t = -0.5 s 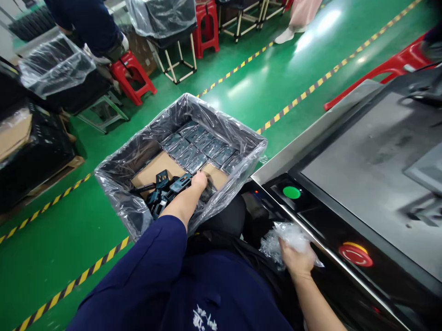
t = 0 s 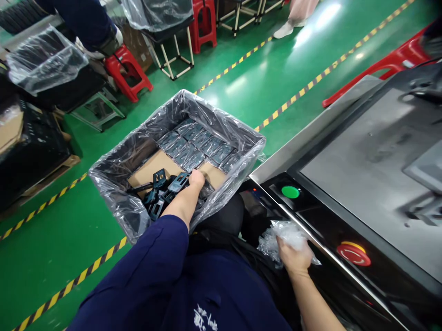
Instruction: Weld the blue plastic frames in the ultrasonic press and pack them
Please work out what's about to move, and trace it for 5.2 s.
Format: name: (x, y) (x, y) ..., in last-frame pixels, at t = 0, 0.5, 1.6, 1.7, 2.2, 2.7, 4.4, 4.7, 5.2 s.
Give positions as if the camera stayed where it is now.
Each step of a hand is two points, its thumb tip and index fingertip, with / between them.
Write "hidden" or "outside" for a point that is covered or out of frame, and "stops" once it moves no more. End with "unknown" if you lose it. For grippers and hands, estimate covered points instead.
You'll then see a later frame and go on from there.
wad of crumpled clear plastic bags: (285, 240) (284, 237) (266, 243) (264, 244) (233, 280) hidden (254, 239) (259, 243) (258, 245)
clear plastic bag: (205, 188) (193, 194) (171, 193) (184, 194) (252, 207) (260, 207) hidden (256, 202) (260, 201)
left hand: (205, 175)/(201, 173) (193, 173)/(195, 172) (147, 165)/(149, 176) (158, 168)/(159, 178) (233, 209)/(227, 212) (242, 215)/(237, 207) unknown

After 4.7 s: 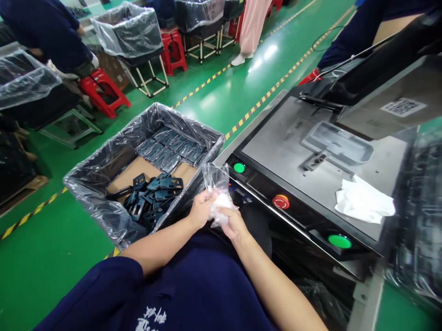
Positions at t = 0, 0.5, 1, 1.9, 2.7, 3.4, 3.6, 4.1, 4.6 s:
wad of crumpled clear plastic bags: (221, 208) (221, 209) (221, 207) (229, 216) (223, 220) (228, 217) (223, 215) (222, 216) (221, 207)
clear plastic bag: (216, 177) (219, 177) (227, 178) (220, 194) (218, 190) (207, 188) (206, 191) (210, 193) (206, 190)
left hand: (219, 195)/(220, 192) (217, 192)/(221, 194) (220, 196)/(226, 191) (205, 197)/(210, 190) (209, 189)/(212, 191) (215, 202)/(217, 205) (217, 202)/(215, 207) (227, 230)/(220, 212) (217, 213)/(213, 208)
right hand: (217, 209)/(219, 198) (213, 210)/(216, 203) (219, 198)/(218, 191) (227, 217)/(220, 199) (223, 222)/(212, 202) (222, 207)/(222, 193) stops

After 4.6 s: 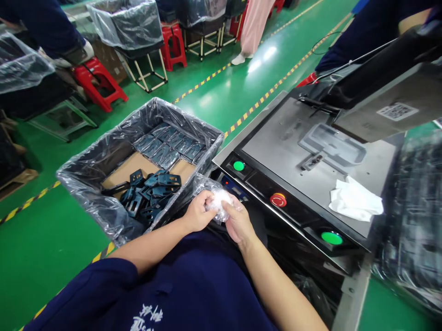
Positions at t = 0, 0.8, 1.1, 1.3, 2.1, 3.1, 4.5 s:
wad of crumpled clear plastic bags: (220, 204) (226, 198) (222, 198) (226, 203) (224, 198) (231, 198) (228, 192)
clear plastic bag: (206, 187) (214, 181) (215, 179) (220, 182) (222, 188) hidden hidden
left hand: (216, 210)/(212, 205) (221, 217)/(219, 213) (217, 203)/(211, 205) (221, 203)/(212, 202) (223, 208)/(218, 205) (222, 212)/(225, 205) (221, 197)/(212, 196)
right hand: (222, 201)/(224, 193) (223, 196)/(225, 189) (222, 198)/(222, 189) (226, 202)/(226, 189) (225, 194)/(224, 190) (231, 197)/(238, 200) (225, 204)/(230, 210)

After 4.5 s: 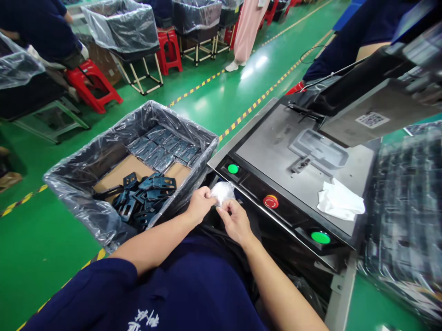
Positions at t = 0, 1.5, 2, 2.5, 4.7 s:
wad of crumpled clear plastic bags: (222, 194) (251, 228) hidden hidden hidden
left hand: (216, 199)/(207, 199) (230, 238)/(231, 233) (218, 210)/(214, 205) (192, 179)/(190, 180) unknown
right hand: (219, 206)/(225, 212) (248, 233)/(246, 239) unknown

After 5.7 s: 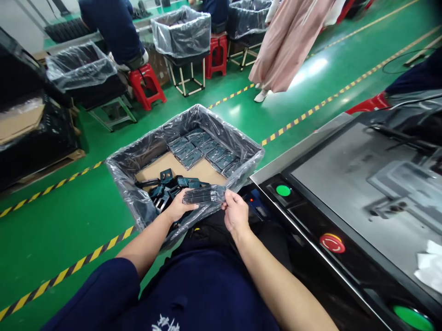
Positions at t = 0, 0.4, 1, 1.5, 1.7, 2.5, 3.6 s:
clear plastic bag: (209, 195) (204, 197) (198, 196) (199, 197) (199, 198) (188, 198) (161, 176)
blue plastic frame: (202, 196) (198, 197) (192, 198) (197, 199) (195, 199) (190, 202) hidden
left hand: (198, 207)/(194, 192) (197, 207)/(193, 189) (195, 207)/(195, 189) (202, 202)/(205, 199) (199, 199)/(205, 199) (177, 183)/(184, 186) (144, 171)/(150, 164)
right hand: (225, 189)/(224, 191) (221, 190)/(218, 194) (204, 189)/(203, 193) (201, 190)/(200, 195) (201, 191)/(199, 197) (228, 195)/(228, 193) (269, 223)/(269, 221)

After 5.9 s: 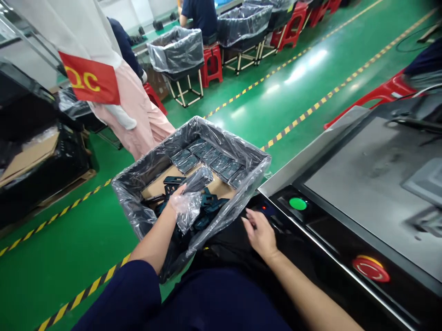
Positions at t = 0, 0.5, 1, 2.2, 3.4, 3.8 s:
clear plastic bag: (186, 210) (188, 223) (189, 237) (185, 240) (222, 224) (224, 223)
clear plastic bag: (200, 178) (200, 201) (200, 204) (194, 204) (225, 217) (226, 219)
blue plastic frame: (197, 181) (197, 204) (197, 207) (191, 208) hidden hidden
right hand: (246, 219)/(245, 210) (209, 204)/(205, 196) (207, 205)/(206, 202) (201, 197)/(199, 198) (228, 221)/(223, 217) (229, 228)/(224, 206)

